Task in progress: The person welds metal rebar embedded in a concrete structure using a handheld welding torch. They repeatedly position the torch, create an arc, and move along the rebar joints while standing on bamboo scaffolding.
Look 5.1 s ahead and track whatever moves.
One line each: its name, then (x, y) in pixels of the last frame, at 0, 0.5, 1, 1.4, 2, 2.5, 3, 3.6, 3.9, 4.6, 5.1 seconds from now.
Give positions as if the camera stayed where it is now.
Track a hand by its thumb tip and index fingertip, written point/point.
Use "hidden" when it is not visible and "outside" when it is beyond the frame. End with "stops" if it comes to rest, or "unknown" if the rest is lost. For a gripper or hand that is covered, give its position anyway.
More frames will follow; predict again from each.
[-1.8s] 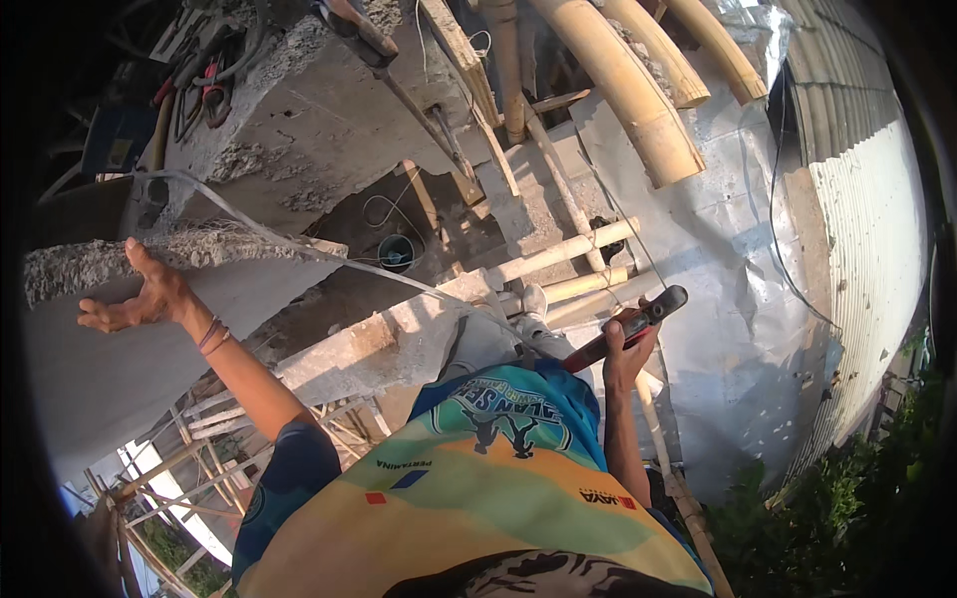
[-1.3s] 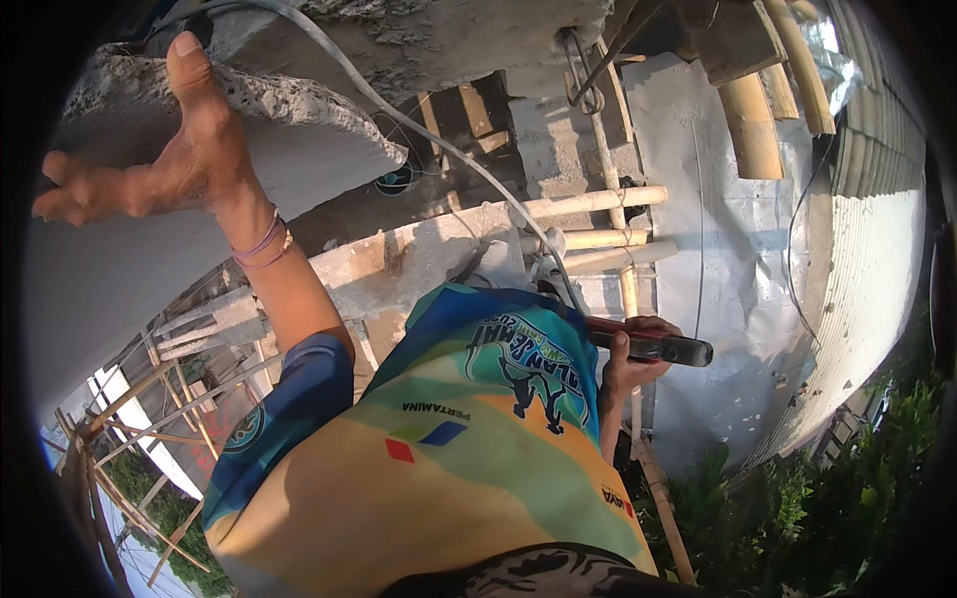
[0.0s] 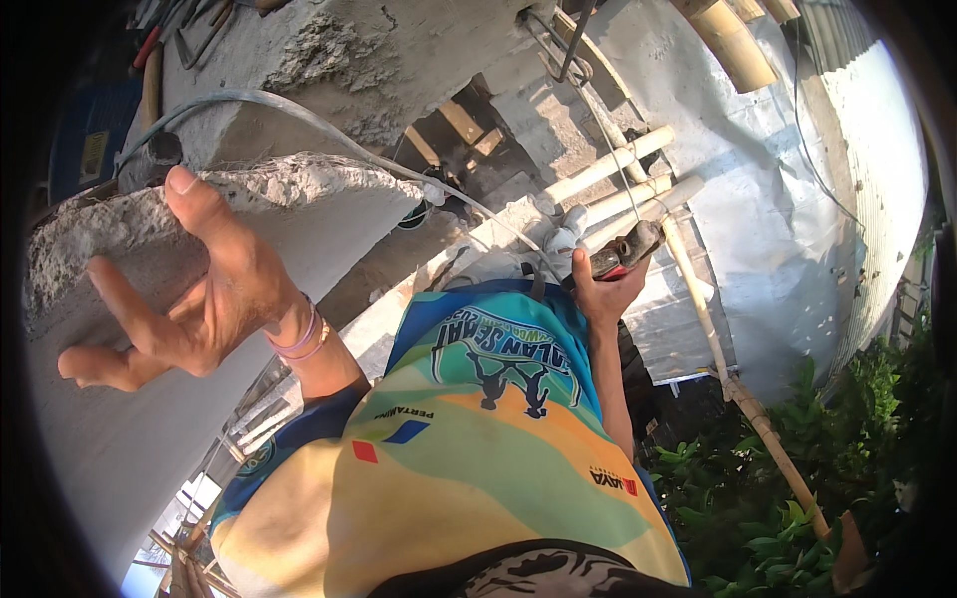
red and black welding electrode holder: (619, 256) (625, 236) (625, 234) (625, 232) (613, 225) (610, 215) (609, 213) (608, 209) (615, 232) (699, 298) (738, 246)
right hand: (574, 246)/(631, 225) (579, 229)/(634, 214) (578, 225)/(632, 211) (578, 224)/(631, 210) (572, 217)/(615, 220) (568, 207)/(608, 213) (567, 204)/(607, 206) (566, 202)/(608, 204) (578, 225)/(617, 221) (727, 268)/(714, 279) (758, 217)/(748, 226)

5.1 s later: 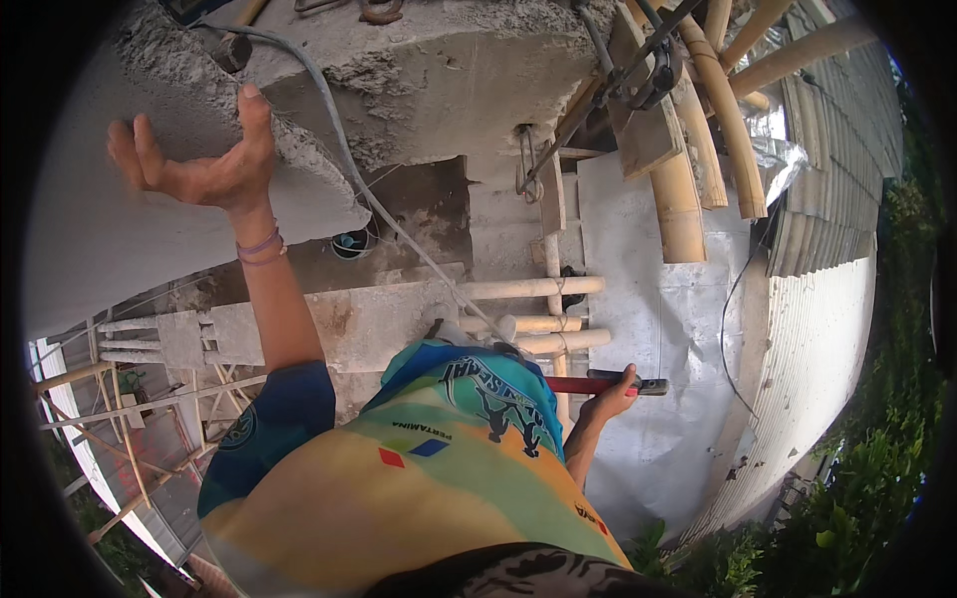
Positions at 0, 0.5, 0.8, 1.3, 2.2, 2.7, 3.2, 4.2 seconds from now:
red and black welding electrode holder: (606, 386) (635, 378) (658, 392) (685, 285) (658, 255) (657, 256) (660, 268) (629, 307)
left hand: (254, 84)/(157, 107) (240, 79)/(144, 108) (221, 87)/(131, 116) (186, 109)/(106, 147) (207, 100)/(104, 145) (185, 108)/(96, 154) (177, 117)/(101, 150) (182, 113)/(127, 122)
right hand: (634, 367)/(623, 373) (660, 359)/(649, 365) (676, 380)/(675, 374) (667, 281)/(683, 261) (632, 257)/(650, 237) (630, 258)/(648, 239) (631, 268)/(652, 251) (597, 313)/(628, 291)

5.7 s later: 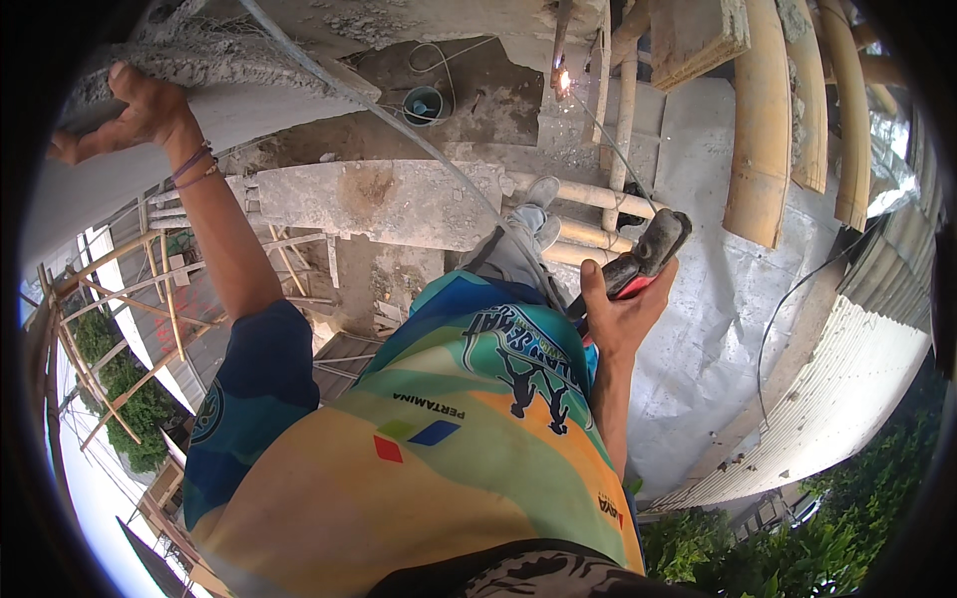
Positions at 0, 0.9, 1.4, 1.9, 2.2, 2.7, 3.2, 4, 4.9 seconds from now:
red and black welding electrode holder: (636, 269) (657, 295) (701, 304) (745, 272) (767, 245) (765, 216) (758, 211) (758, 194) (757, 197)
right hand: (582, 262)/(638, 249) (649, 287)/(686, 262) (767, 343)/(746, 291) (815, 296)/(784, 245) (832, 255)/(800, 212) (823, 216)/(787, 182) (815, 210)/(780, 181) (809, 181)/(778, 168) (811, 181)/(781, 168)

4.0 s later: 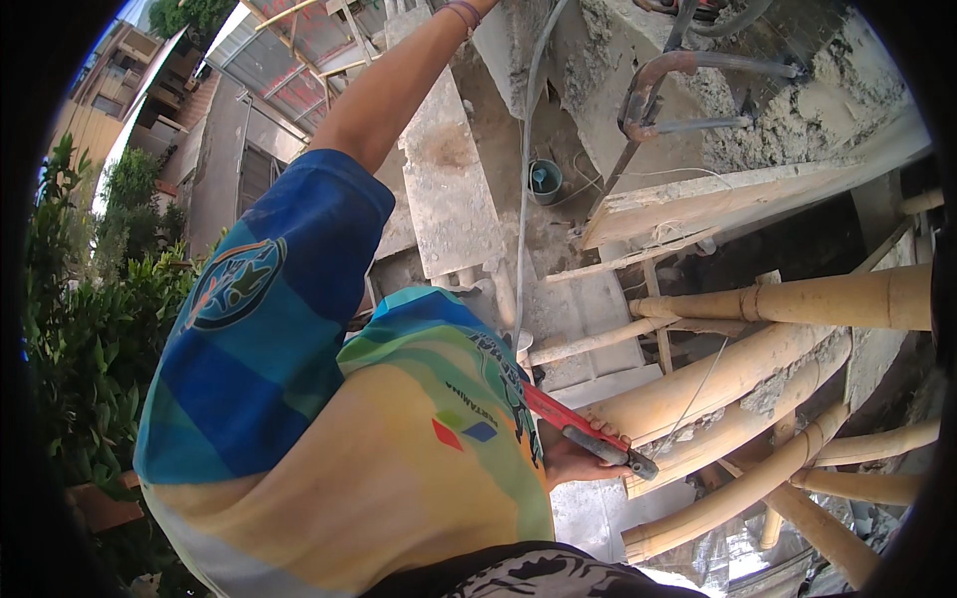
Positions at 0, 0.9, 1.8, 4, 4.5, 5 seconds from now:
red and black welding electrode holder: (589, 434) (586, 434) (581, 434) (466, 379) (462, 394) (515, 407)
right hand: (632, 472)/(623, 439) (633, 473)/(624, 441) (626, 481)/(620, 442) (495, 402)/(495, 381) (504, 425)/(496, 400) (565, 423)/(559, 401)

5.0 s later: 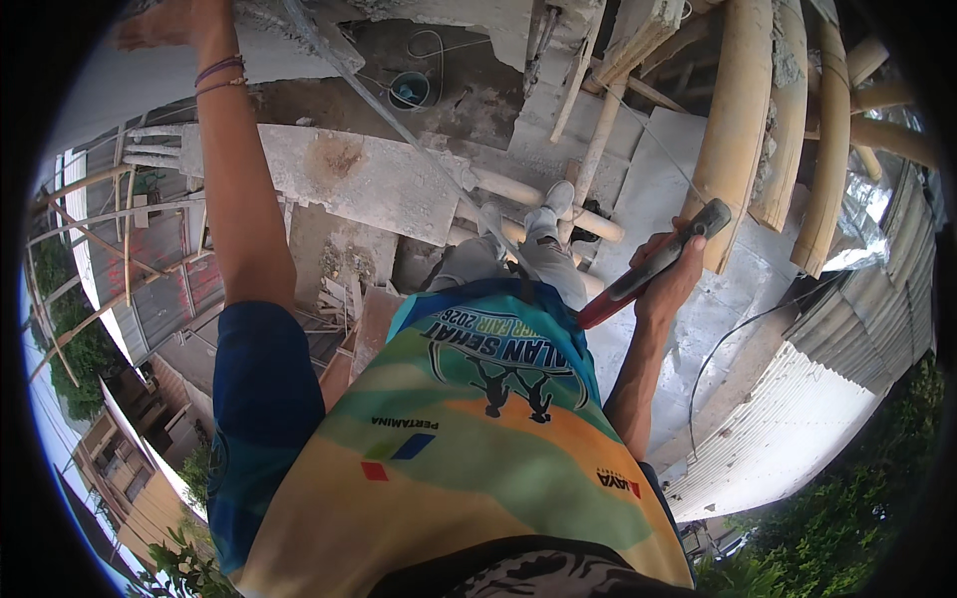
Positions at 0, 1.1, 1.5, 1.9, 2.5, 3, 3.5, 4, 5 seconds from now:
red and black welding electrode holder: (653, 265) (694, 253) (695, 242) (698, 244) (704, 244) (708, 245) (705, 248) (704, 247) (708, 239)
right hand: (705, 238)/(673, 222) (744, 238)/(729, 219) (760, 240)/(734, 215) (766, 244)/(735, 217) (777, 260)/(748, 232) (778, 265)/(750, 230) (775, 272)/(747, 231) (775, 272)/(745, 229) (778, 262)/(749, 225)

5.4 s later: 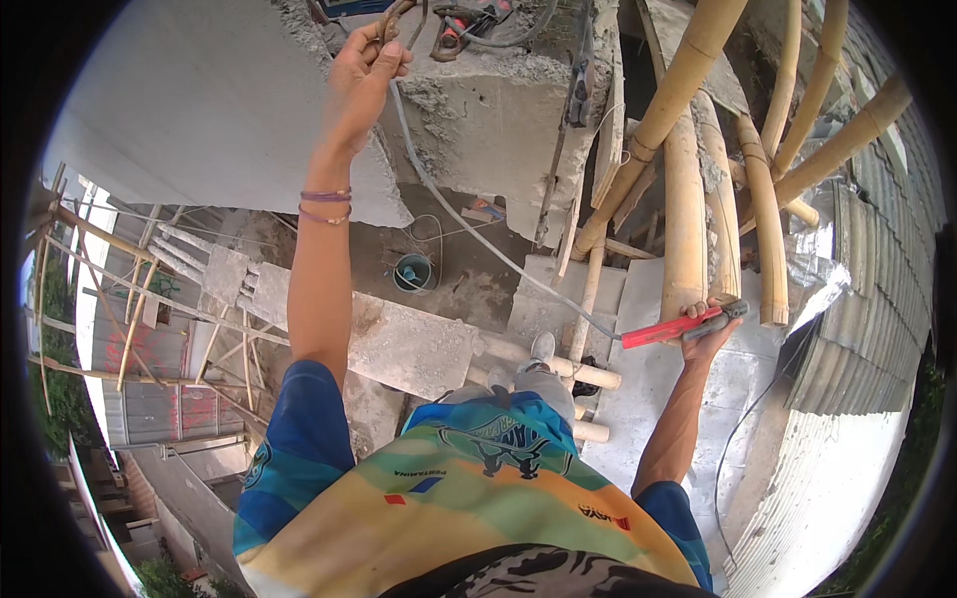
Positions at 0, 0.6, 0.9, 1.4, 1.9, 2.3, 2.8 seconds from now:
bent U-shaped rebar piece: (401, 21) (418, 337) (454, 308) (541, 203) (554, 206) (553, 218) (542, 211)
left hand: (395, 46)/(395, 32) (424, 312)/(406, 314) (433, 286)/(421, 303) (550, 219)/(545, 231) (562, 233)/(554, 240) (561, 230)/(555, 234) (548, 223)/(544, 223)

